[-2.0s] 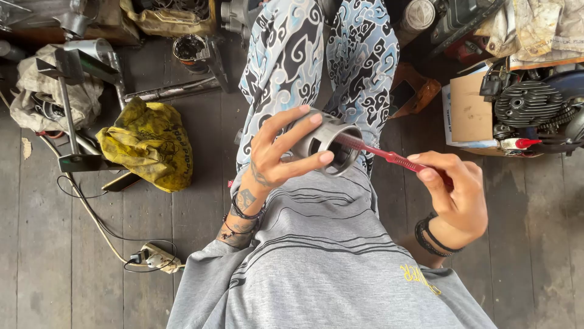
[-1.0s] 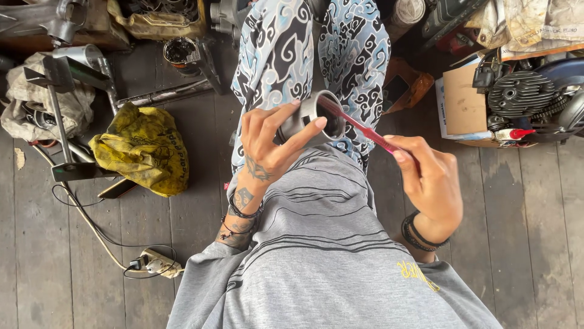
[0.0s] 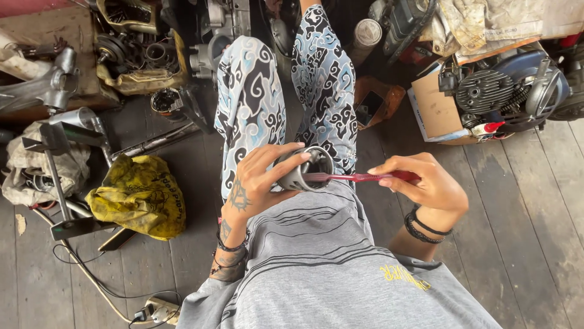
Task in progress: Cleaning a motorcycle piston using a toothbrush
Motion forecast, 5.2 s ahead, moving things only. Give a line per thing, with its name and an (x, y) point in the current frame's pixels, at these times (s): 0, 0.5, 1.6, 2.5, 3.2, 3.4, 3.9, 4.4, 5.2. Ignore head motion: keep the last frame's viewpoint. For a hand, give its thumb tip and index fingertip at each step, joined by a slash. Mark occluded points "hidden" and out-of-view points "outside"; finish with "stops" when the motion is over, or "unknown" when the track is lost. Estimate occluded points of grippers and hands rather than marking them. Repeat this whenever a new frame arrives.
silver metal piston: (307, 169) (303, 167) (289, 161) (287, 183) (287, 178) (301, 157) (298, 153) (295, 165) (297, 171)
red toothbrush: (360, 177) (359, 172) (340, 172) (339, 184) (329, 188) (344, 165) (336, 176) (344, 173) (340, 179)
left hand: (305, 181)/(308, 154) (290, 186)/(313, 157) (272, 213)/(285, 122) (253, 216)/(298, 147) (247, 204)/(304, 139) (261, 183)/(297, 118) (279, 194)/(300, 127) (263, 200)/(297, 137) (272, 200)/(308, 142)
right hand: (383, 181)/(374, 178) (380, 178)/(373, 176) (340, 176)/(341, 169) (346, 187)/(342, 180) (332, 188)/(328, 187) (349, 172)/(346, 167) (341, 178)/(339, 176) (350, 174)/(345, 173) (345, 181)/(340, 178)

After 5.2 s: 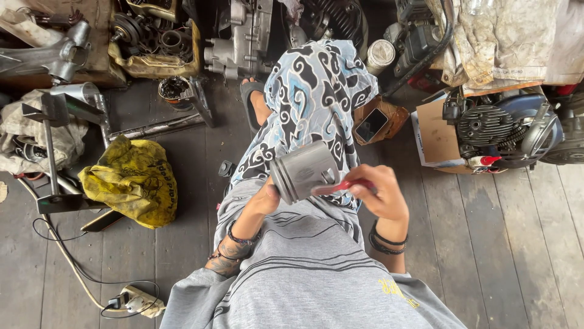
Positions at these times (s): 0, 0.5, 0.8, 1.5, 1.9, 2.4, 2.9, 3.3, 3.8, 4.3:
silver metal piston: (304, 172) (299, 158) (295, 164) (296, 159) (295, 159) (300, 160) (297, 165) (290, 162) (293, 158) (300, 159)
red toothbrush: (344, 186) (343, 183) (335, 185) (337, 182) (336, 181) (333, 188) (339, 178) (339, 174) (343, 173) (337, 185)
left hand: (277, 198)/(316, 144) (277, 200)/(306, 136) (262, 187)/(305, 135) (284, 202)/(300, 128) (265, 200)/(306, 129) (279, 198)/(310, 132) (269, 209)/(309, 131) (262, 206)/(292, 138) (272, 201)/(303, 134) (282, 202)/(309, 131)
right hand: (349, 188)/(343, 184) (349, 187)/(344, 184) (341, 185)/(336, 185) (341, 187)/(335, 184) (341, 186)/(335, 184) (338, 190)/(332, 190) (343, 182)/(338, 179) (347, 178)/(338, 175) (350, 178)/(344, 177) (343, 188)/(337, 185)

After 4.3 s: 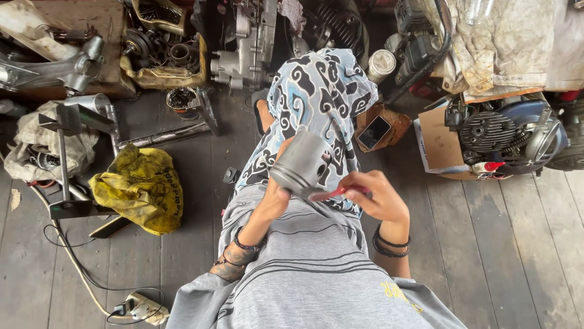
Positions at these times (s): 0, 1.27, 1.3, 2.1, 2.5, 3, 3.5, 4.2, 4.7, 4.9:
silver metal piston: (301, 164) (295, 178) (295, 177) (299, 185) (296, 179) (298, 172) (296, 174) (302, 174) (302, 175) (308, 179)
red toothbrush: (339, 191) (336, 192) (338, 190) (338, 193) (338, 191) (331, 199) (344, 182) (339, 196) (348, 180) (344, 192)
left hand: (284, 206)/(310, 138) (260, 214)/(311, 146) (255, 211)/(309, 147) (260, 208)/(314, 153) (262, 201)/(315, 148) (275, 212)/(301, 139) (272, 215)/(302, 138) (285, 215)/(303, 139) (284, 214)/(306, 142) (287, 219)/(312, 142)
right hand: (344, 193)/(339, 191) (341, 193)/(337, 198) (344, 191)/(338, 195) (346, 194)/(336, 197) (346, 190)/(337, 194) (338, 198)/(332, 200) (352, 185)/(343, 189) (346, 197)/(338, 200) (358, 182)/(346, 186) (353, 194)/(342, 197)

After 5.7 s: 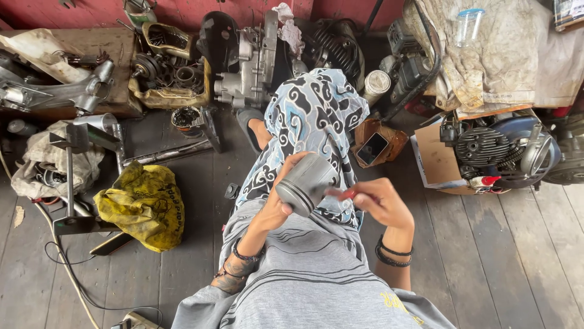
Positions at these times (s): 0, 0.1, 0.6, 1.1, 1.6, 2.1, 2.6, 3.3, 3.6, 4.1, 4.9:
silver metal piston: (308, 185) (309, 184) (307, 182) (305, 185) (308, 184) (307, 183) (292, 177) (290, 167) (294, 168) (281, 166) (298, 180)
red toothbrush: (349, 194) (339, 209) (352, 188) (346, 195) (341, 200) (346, 189) (373, 156) (324, 204) (333, 192) (335, 199) (347, 203)
left hand: (283, 218)/(312, 153) (286, 218)/(315, 154) (286, 218)/(311, 152) (276, 216)/(317, 155) (283, 220)/(314, 152) (285, 222)/(314, 151) (256, 207)/(300, 149) (258, 191)/(291, 141) (268, 193)/(295, 141) (274, 204)/(283, 131) (304, 216)/(294, 147)
right hand: (356, 198)/(343, 200) (346, 209)/(336, 212) (363, 190)/(349, 193) (352, 199)/(344, 206) (347, 202)/(342, 207) (351, 193)/(343, 196) (344, 172)/(344, 158) (335, 213)/(326, 195) (338, 203)/(326, 196) (344, 205)/(336, 202) (354, 210)/(341, 207)

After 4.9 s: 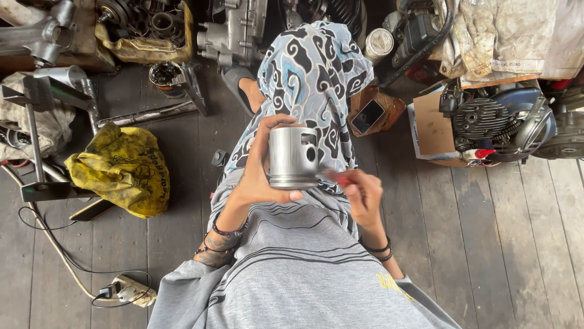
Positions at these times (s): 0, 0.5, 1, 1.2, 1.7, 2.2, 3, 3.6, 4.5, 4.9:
red toothbrush: (342, 180) (316, 192) (314, 189) (322, 184) (316, 189) (324, 181) (320, 184) (329, 187) (315, 192) (313, 193)
left hand: (301, 198)/(290, 119) (270, 201)/(298, 127) (266, 199)/(302, 128) (274, 205)/(307, 130) (275, 199)/(308, 128) (274, 199)/(306, 128) (279, 201)/(315, 131) (275, 194)/(307, 134) (263, 184)/(305, 135) (262, 186)/(310, 133)
right hand: (350, 189)/(335, 184) (319, 197)/(309, 200) (318, 194)/(309, 202) (327, 189)/(314, 198) (325, 194)/(313, 200) (329, 189)/(316, 196) (326, 189)/(317, 202) (337, 193)/(327, 196) (325, 188)/(313, 203) (322, 191)/(313, 204)

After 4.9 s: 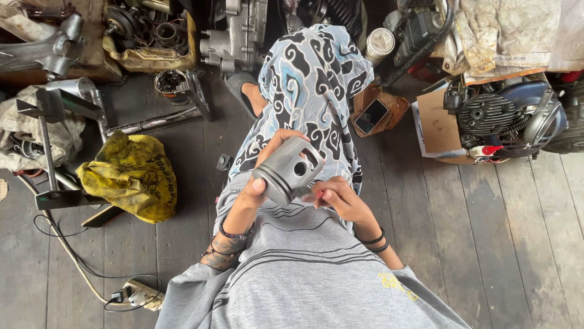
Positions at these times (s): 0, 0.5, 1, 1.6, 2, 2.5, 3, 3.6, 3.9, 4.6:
red toothbrush: (315, 194) (323, 178) (319, 190) (322, 187) (322, 190) (336, 170) (320, 196) (325, 190) (326, 188) (332, 171)
left hand: (262, 187)/(310, 134) (265, 192)/(312, 134) (267, 187)/(312, 132) (266, 192)/(316, 135) (269, 194)/(316, 134) (271, 193)/(311, 134) (272, 190)/(311, 131) (274, 190)/(308, 130) (283, 193)/(312, 130) (275, 195)/(310, 135)
right hand: (324, 192)/(316, 205) (336, 179)/(321, 195) (329, 187)/(317, 203) (333, 183)/(321, 199) (331, 188)/(317, 200) (343, 175)/(329, 192) (331, 189)/(317, 204) (333, 185)/(320, 201) (333, 186)/(321, 203) (341, 175)/(329, 194)

